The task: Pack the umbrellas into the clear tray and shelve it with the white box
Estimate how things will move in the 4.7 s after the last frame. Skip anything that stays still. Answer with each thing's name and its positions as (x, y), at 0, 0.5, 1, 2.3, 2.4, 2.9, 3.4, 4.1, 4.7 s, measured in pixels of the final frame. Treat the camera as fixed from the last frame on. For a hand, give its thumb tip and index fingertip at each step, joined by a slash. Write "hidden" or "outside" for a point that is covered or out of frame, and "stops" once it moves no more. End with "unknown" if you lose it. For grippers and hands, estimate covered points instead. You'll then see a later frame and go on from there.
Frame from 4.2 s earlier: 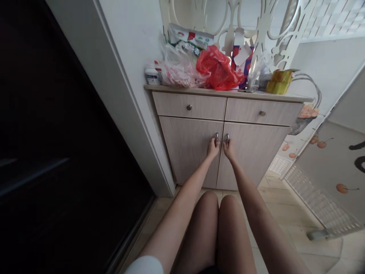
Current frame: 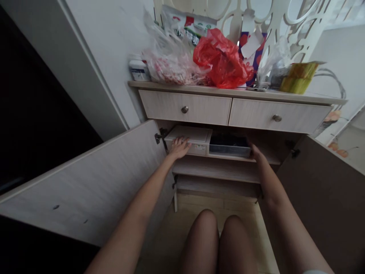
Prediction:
left cabinet door: (103, 190) (103, 190) (103, 190) (103, 190) (103, 190) (103, 190) (121, 201) (187, 169) (191, 162)
right cabinet door: (322, 202) (322, 202) (322, 202) (322, 202) (322, 202) (322, 202) (299, 203) (262, 176) (259, 167)
left hand: (190, 144)/(188, 139) (190, 144)/(188, 139) (190, 144)/(189, 139) (190, 144)/(188, 139) (190, 144)/(188, 139) (74, 256)/(29, 259) (60, 237)/(73, 215) (210, 172)/(211, 171) (221, 154)/(220, 155)

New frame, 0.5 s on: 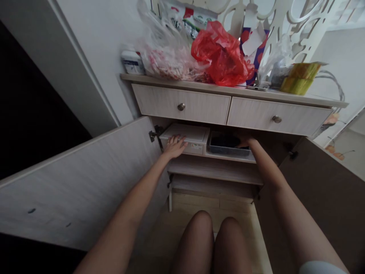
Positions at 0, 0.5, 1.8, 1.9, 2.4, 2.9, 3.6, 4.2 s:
left cabinet door: (94, 190) (94, 190) (94, 190) (94, 190) (94, 190) (110, 203) (182, 169) (187, 162)
right cabinet door: (322, 202) (322, 202) (322, 202) (322, 202) (322, 202) (296, 206) (259, 178) (257, 168)
left hand: (186, 143)/(185, 138) (186, 143)/(185, 137) (187, 143)/(185, 138) (187, 143)/(185, 138) (45, 271)/outside (34, 245)/(52, 219) (207, 173)/(208, 172) (218, 154)/(217, 156)
right hand: (233, 136)/(235, 134) (229, 136)/(230, 138) (260, 140)/(267, 140) (264, 154)/(269, 147) unknown

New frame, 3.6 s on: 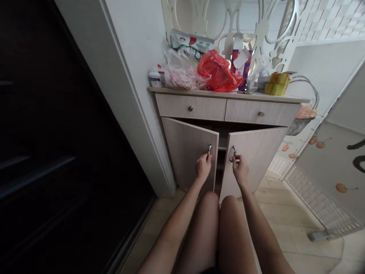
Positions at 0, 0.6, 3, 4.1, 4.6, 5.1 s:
left cabinet door: (191, 156) (194, 152) (192, 152) (177, 167) (145, 171) (136, 166)
right cabinet door: (252, 161) (251, 155) (250, 156) (271, 176) (284, 177) (299, 178)
left hand: (210, 156)/(211, 156) (218, 144)/(218, 146) (221, 139)/(220, 139) (173, 172)/(173, 174) (120, 175)/(121, 180) (154, 169)/(147, 163)
right hand: (234, 156)/(234, 159) (227, 143)/(226, 146) (225, 136)/(224, 138) (283, 184)/(277, 185) unknown

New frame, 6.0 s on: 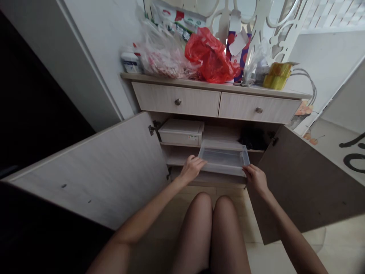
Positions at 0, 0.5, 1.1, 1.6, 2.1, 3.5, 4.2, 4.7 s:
clear plastic tray: (224, 159) (215, 192) stops
blue plaid umbrella: hidden hidden (245, 140) (244, 142) (219, 192) (208, 186) stops
navy umbrella: hidden hidden hidden hidden (253, 140) (248, 140) (214, 203) hidden
left hand: (201, 165)/(207, 164) (190, 205)/(195, 202) (190, 196)/(195, 189) (190, 197)/(195, 190) (190, 198)/(195, 191) (188, 199)/(190, 188) stops
right hand: (243, 168)/(241, 169) (239, 209)/(235, 209) (244, 146)/(247, 144) (251, 144)/(251, 147) (242, 190)/(242, 186) (249, 147)/(253, 144) (240, 193)/(235, 188) unknown

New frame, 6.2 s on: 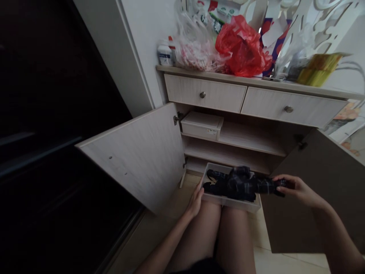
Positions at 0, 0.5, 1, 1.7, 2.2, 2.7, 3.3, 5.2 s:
white box: (202, 125) (202, 125) (202, 125) (202, 125) (202, 125) (201, 125) (209, 129) (216, 142)
black plaid umbrella: (254, 185) (255, 187) (236, 190) (229, 195) (231, 195) (231, 195) (231, 195) hidden
left hand: (202, 187)/(204, 178) (202, 187)/(204, 178) (203, 187)/(204, 177) (203, 188)/(205, 178) (203, 181)/(207, 176) (216, 132)/(220, 127) (191, 121)/(189, 129) (193, 139)/(193, 142)
right hand: (277, 188)/(273, 182) (279, 187)/(272, 182) (254, 196)/(249, 193) (241, 193)/(242, 196) (251, 186)/(247, 188) stops

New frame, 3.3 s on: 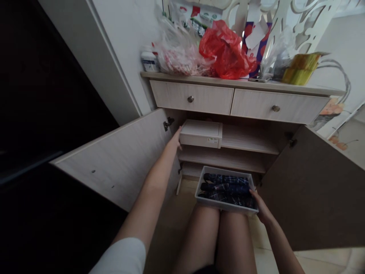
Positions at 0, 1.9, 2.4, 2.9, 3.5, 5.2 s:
white box: (201, 133) (208, 146) (219, 143) (225, 137) (225, 130) (225, 126)
left hand: (182, 126)/(181, 134) (184, 144)/(185, 147) (197, 140)/(196, 144) (203, 134)/(205, 139) unknown

